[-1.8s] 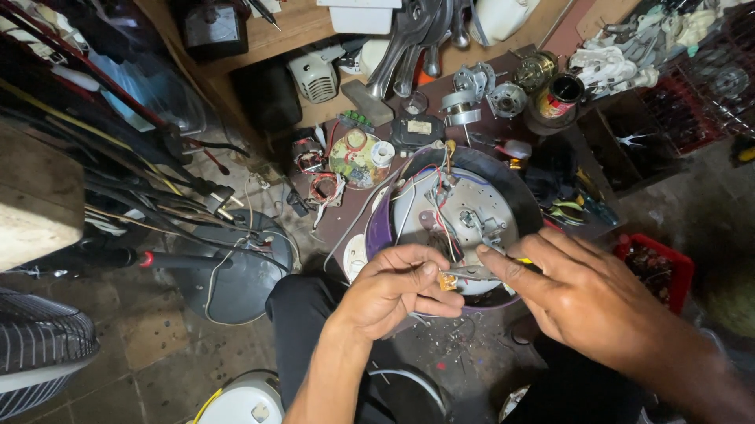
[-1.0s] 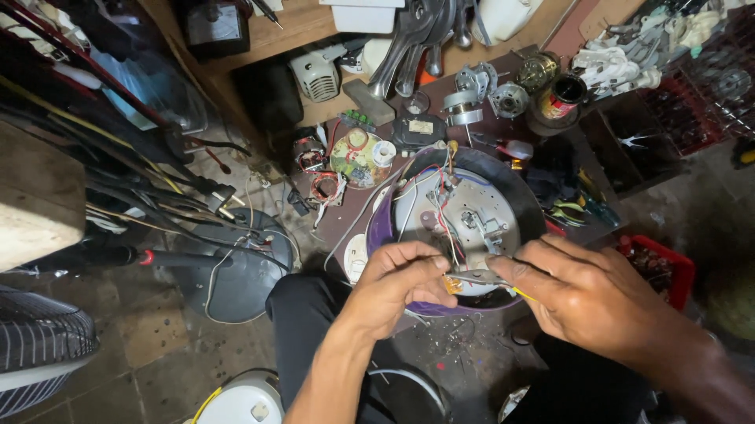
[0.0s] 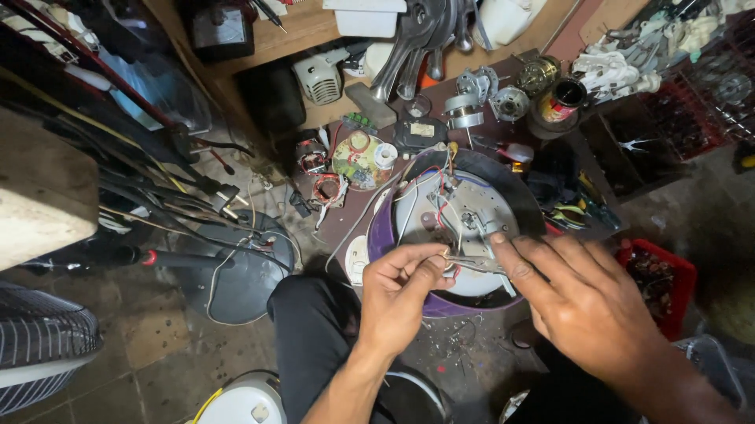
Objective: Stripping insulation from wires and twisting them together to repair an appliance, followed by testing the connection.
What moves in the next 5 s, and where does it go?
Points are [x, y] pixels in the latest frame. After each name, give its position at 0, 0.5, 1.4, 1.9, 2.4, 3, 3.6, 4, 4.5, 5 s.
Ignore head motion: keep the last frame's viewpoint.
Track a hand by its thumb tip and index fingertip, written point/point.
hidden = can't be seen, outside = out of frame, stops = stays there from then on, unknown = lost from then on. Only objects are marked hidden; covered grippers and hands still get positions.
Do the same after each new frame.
yellow-handled needle-nose pliers: [488, 266] [490, 266] [496, 245] [487, 237] [485, 235] [508, 269] [509, 283] [511, 283] stops
left hand: [439, 260]/[447, 250] [453, 265]/[465, 255] [451, 264]/[458, 257] [440, 270]/[457, 262] [446, 268]/[460, 264] [428, 258]/[443, 261] [432, 263]/[446, 267] [432, 264]/[446, 264] [449, 259]/[459, 264] [452, 262]/[461, 265]
right hand: [536, 273]/[496, 238] [484, 262]/[471, 231] [470, 261]/[494, 239] [466, 266]/[473, 249] [464, 272]/[477, 251] [499, 279]/[482, 252] [514, 294]/[489, 258] [512, 295]/[490, 257] [522, 294]/[495, 270] [513, 296]/[488, 266]

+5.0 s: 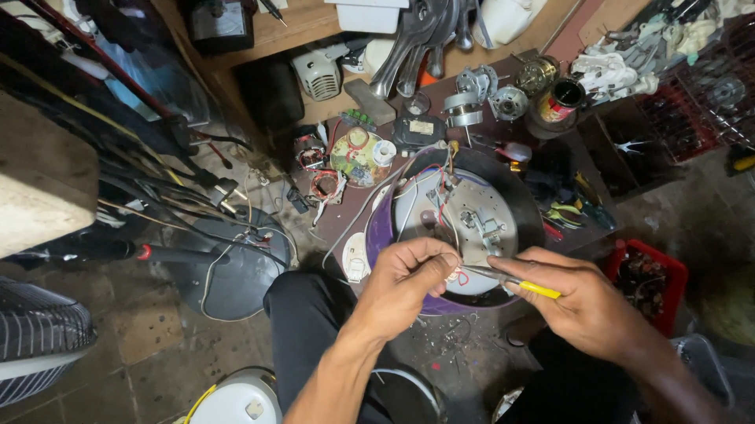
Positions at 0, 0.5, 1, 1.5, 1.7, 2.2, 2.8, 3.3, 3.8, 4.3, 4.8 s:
yellow-handled needle-nose pliers: [514, 281] [516, 286] [518, 291] [517, 291] [518, 291] [511, 288] [507, 283] [514, 294] [509, 305] stops
right hand: [511, 294]/[487, 263] [511, 298]/[491, 263] [531, 303]/[497, 275] [556, 305]/[509, 274] [559, 309]/[514, 272] [552, 317]/[512, 276] [550, 308]/[511, 263] [510, 304]/[485, 309] [511, 315]/[491, 308] [506, 313]/[496, 329] [503, 314]/[495, 343]

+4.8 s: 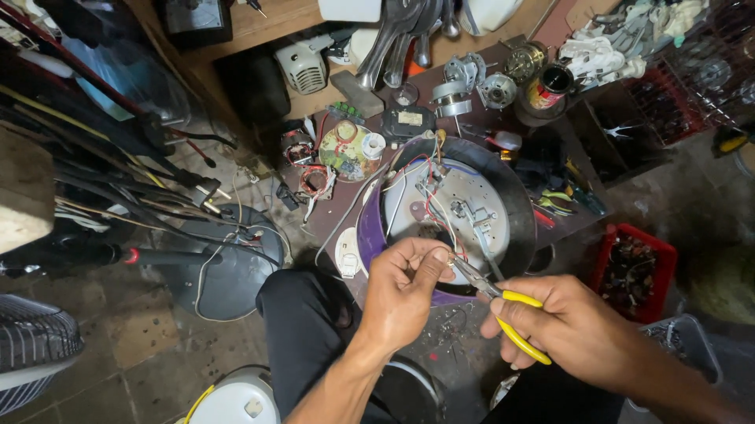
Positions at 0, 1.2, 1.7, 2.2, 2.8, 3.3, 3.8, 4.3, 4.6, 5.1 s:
yellow-handled needle-nose pliers: [501, 299] [504, 293] [500, 287] [498, 287] [499, 287] [502, 290] [507, 288] [508, 282] [511, 288] [509, 292]
right hand: [494, 305]/[487, 334] [507, 304]/[504, 332] [509, 302]/[515, 335] [507, 304]/[511, 336] [517, 307]/[523, 335] [518, 316]/[527, 340] [507, 300]/[505, 324] [511, 295]/[514, 324] [515, 301]/[501, 321] [515, 299]/[487, 268]

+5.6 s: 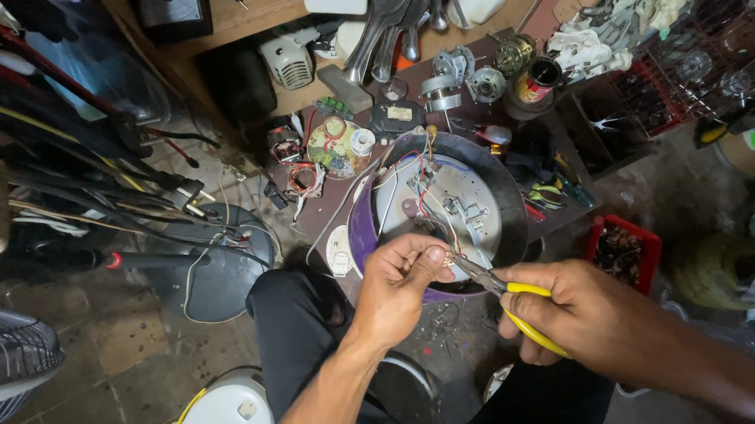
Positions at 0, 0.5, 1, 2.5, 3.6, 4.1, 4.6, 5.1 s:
yellow-handled needle-nose pliers: [504, 291] [506, 287] [506, 284] [508, 303] [524, 412] [520, 415] [525, 285] [519, 291]
small indicator circuit board with wires: [448, 258] [449, 261] [450, 262] [440, 257] [357, 262] stops
left hand: [442, 251]/[450, 251] [444, 251]/[451, 254] [442, 253]/[450, 254] [431, 248]/[442, 250] [328, 267]/[355, 262] [294, 290]/[321, 281] [332, 317]/[336, 313] [358, 312]/[356, 308]
right hand: [507, 299]/[475, 303] [509, 300]/[505, 324] [519, 302]/[518, 332] [508, 307]/[481, 290] [515, 377]/[506, 371] [516, 373]/[504, 349] [506, 268]/[517, 250] [496, 250]/[505, 236]

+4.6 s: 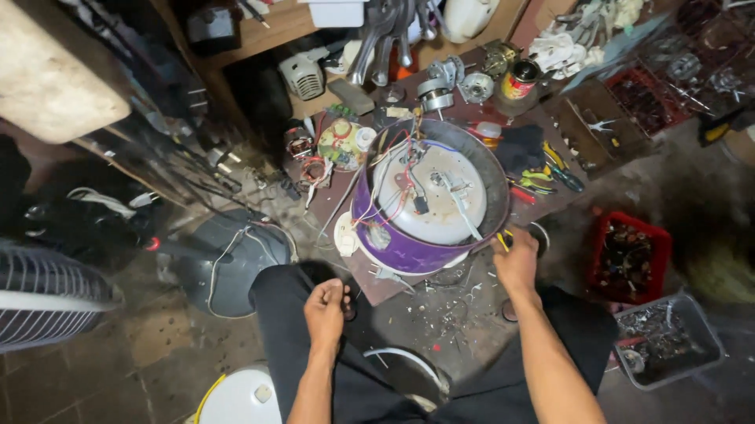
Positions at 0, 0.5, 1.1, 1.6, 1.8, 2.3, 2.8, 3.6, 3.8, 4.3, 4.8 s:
white power plug with cord: [385, 273] [385, 273] [373, 276] [362, 304] [349, 302] [187, 252] [24, 233] [6, 247] [3, 249] [18, 169] [26, 162]
dirty cream extension socket block: [53, 73] [53, 73] [53, 73] [53, 73] [53, 73] outside outside outside outside outside outside
left hand: [338, 285]/[342, 283] [363, 286]/[361, 283] [380, 280]/[370, 275] [348, 309]/[326, 296] [208, 252]/[69, 236] outside outside outside outside outside outside
right hand: [497, 243]/[506, 226] [490, 231]/[498, 219] [482, 277]/[485, 266] [372, 314]/[369, 297] [354, 321]/[357, 296] [203, 287]/[209, 248] [16, 266]/[44, 216] [7, 285]/[41, 233] [5, 285]/[36, 234] [399, 230]/[404, 227] [405, 217]/[423, 222]

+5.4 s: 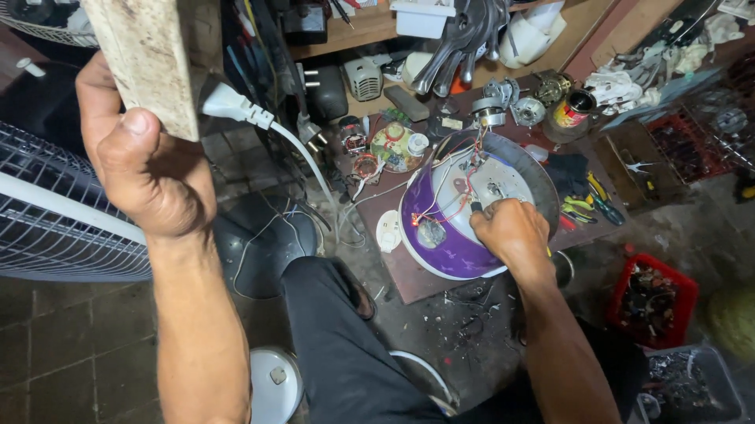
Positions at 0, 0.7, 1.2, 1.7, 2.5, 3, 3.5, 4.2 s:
white power plug with cord: [229, 104] [219, 107] [216, 109] [225, 109] [310, 133] [401, 288] [443, 284] [450, 285]
dirty cream extension socket block: [159, 61] [150, 63] [147, 62] [157, 57] [241, 35] [263, 21] stops
left hand: [142, 118]/[132, 51] [128, 122]/[120, 54] [125, 124]/[117, 55] [134, 125]/[125, 55] [213, 136]/[210, 56] [308, 214]/[316, 217] [411, 295]/[405, 289] [406, 302]/[409, 295]
right hand: [477, 216]/[492, 235] [476, 217]/[491, 236] [477, 218]/[493, 237] [478, 215]/[493, 238] [264, 160]/[309, 98] [416, 310]/[418, 297] [439, 286]/[445, 278] [447, 294]/[452, 280]

